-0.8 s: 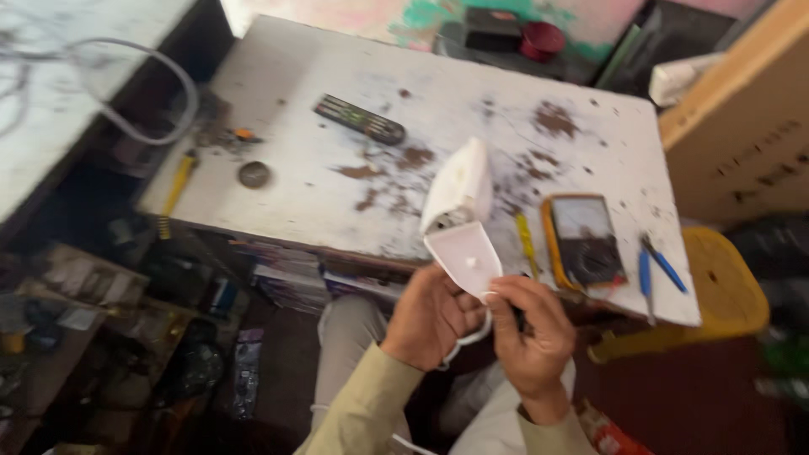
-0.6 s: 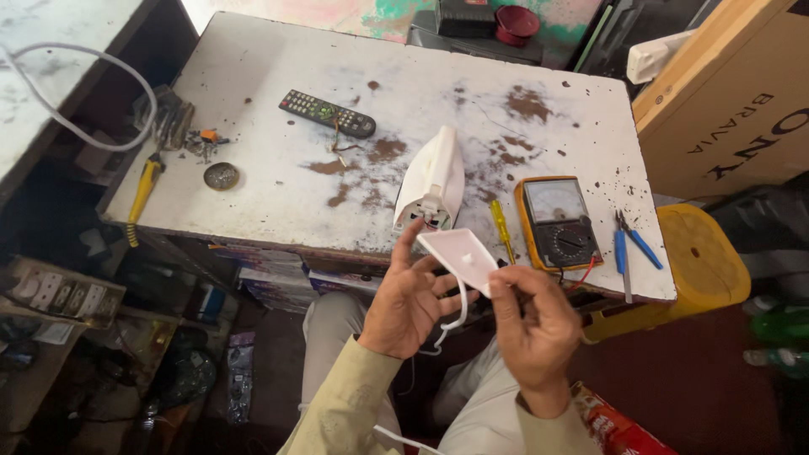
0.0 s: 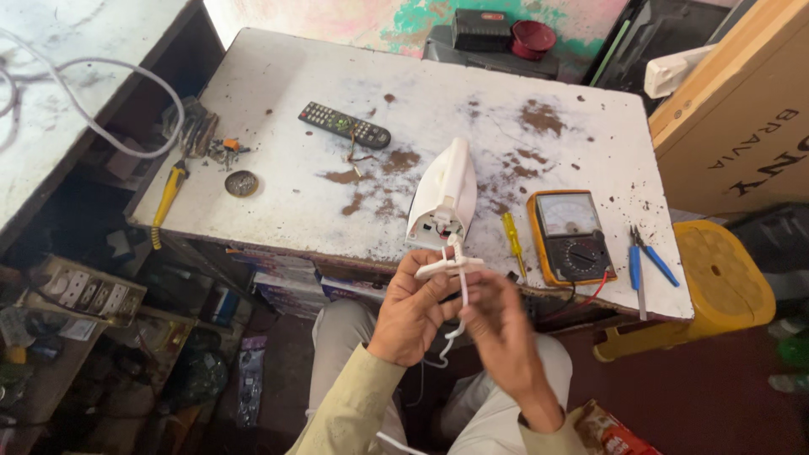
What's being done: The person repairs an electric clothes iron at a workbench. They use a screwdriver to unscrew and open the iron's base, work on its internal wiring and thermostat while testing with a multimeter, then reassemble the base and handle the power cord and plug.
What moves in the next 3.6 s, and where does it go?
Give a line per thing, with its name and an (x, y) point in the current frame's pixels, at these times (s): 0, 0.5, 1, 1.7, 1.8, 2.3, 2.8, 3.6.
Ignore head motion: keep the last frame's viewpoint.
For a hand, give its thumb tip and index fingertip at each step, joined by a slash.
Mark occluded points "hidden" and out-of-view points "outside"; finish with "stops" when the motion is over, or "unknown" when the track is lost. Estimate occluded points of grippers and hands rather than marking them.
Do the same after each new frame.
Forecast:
white plastic iron rear cover: (447, 267) (417, 294) (445, 288) (447, 282) (450, 280) (464, 287) (465, 293) (488, 302)
white iron power cord: (463, 288) (471, 281) (470, 262) (470, 267) (472, 274) (496, 282) (498, 290) (507, 292)
white electric clothes iron: (444, 195) (444, 195) (444, 195) (444, 195) (444, 195) (448, 201) (449, 203) (456, 211)
left hand: (442, 275)/(440, 264) (411, 297)/(410, 282) (434, 298)/(434, 285) (444, 290)/(444, 283) (446, 288)/(447, 281) (456, 297)/(457, 292) (462, 300)/(463, 297) (470, 309)/(480, 293)
right hand: (472, 304)/(482, 273) (461, 289)/(472, 263) (472, 269)/(480, 266) (473, 276)/(475, 289) (473, 282)/(476, 295) (492, 287)/(493, 283) (494, 292)/(500, 273) (517, 299)/(511, 290)

